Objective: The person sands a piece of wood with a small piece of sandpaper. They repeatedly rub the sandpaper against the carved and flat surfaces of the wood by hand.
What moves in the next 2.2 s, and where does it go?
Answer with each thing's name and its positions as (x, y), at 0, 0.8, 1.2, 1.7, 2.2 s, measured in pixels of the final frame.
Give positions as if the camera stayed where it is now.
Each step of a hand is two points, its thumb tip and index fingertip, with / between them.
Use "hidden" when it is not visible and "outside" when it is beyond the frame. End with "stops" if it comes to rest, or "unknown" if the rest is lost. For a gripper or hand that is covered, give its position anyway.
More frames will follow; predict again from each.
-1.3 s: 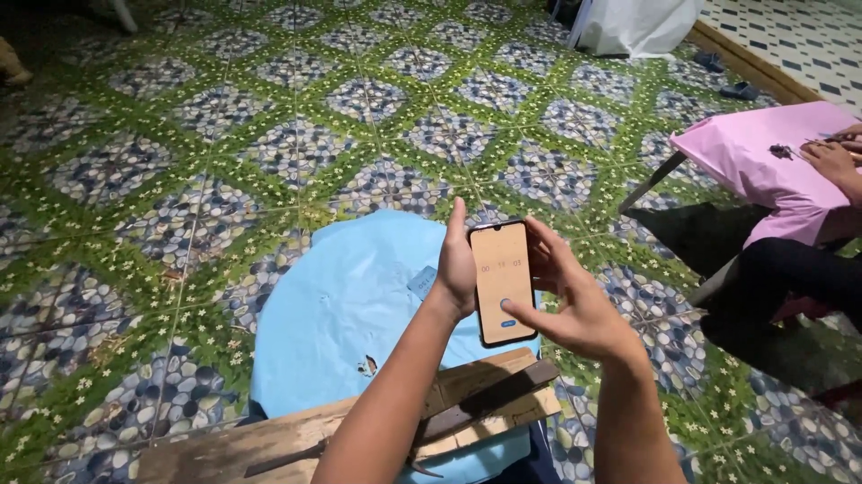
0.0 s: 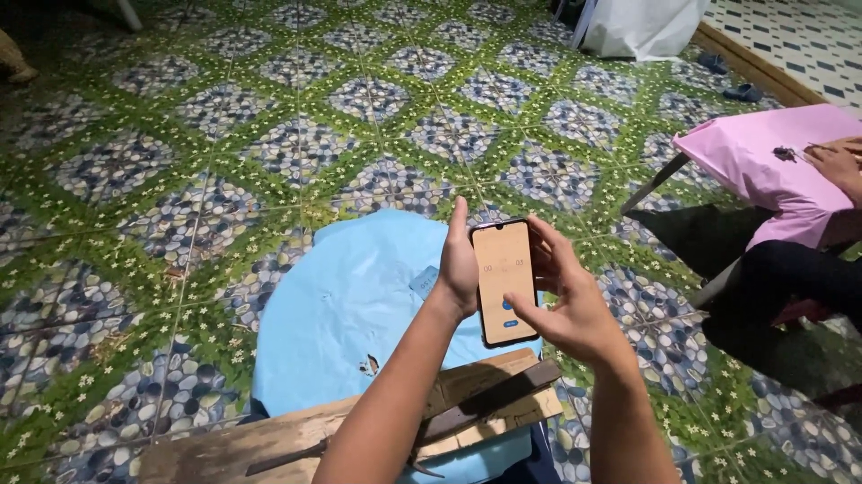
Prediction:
left hand: (465, 193)/(529, 231) (465, 198)/(527, 229) (465, 195)/(530, 228) (463, 197)/(530, 231) (466, 199)/(546, 240)
right hand: (509, 302)/(528, 216) (509, 304)/(530, 217) (509, 303)/(529, 216) (512, 303)/(529, 216) (516, 333)/(545, 227)

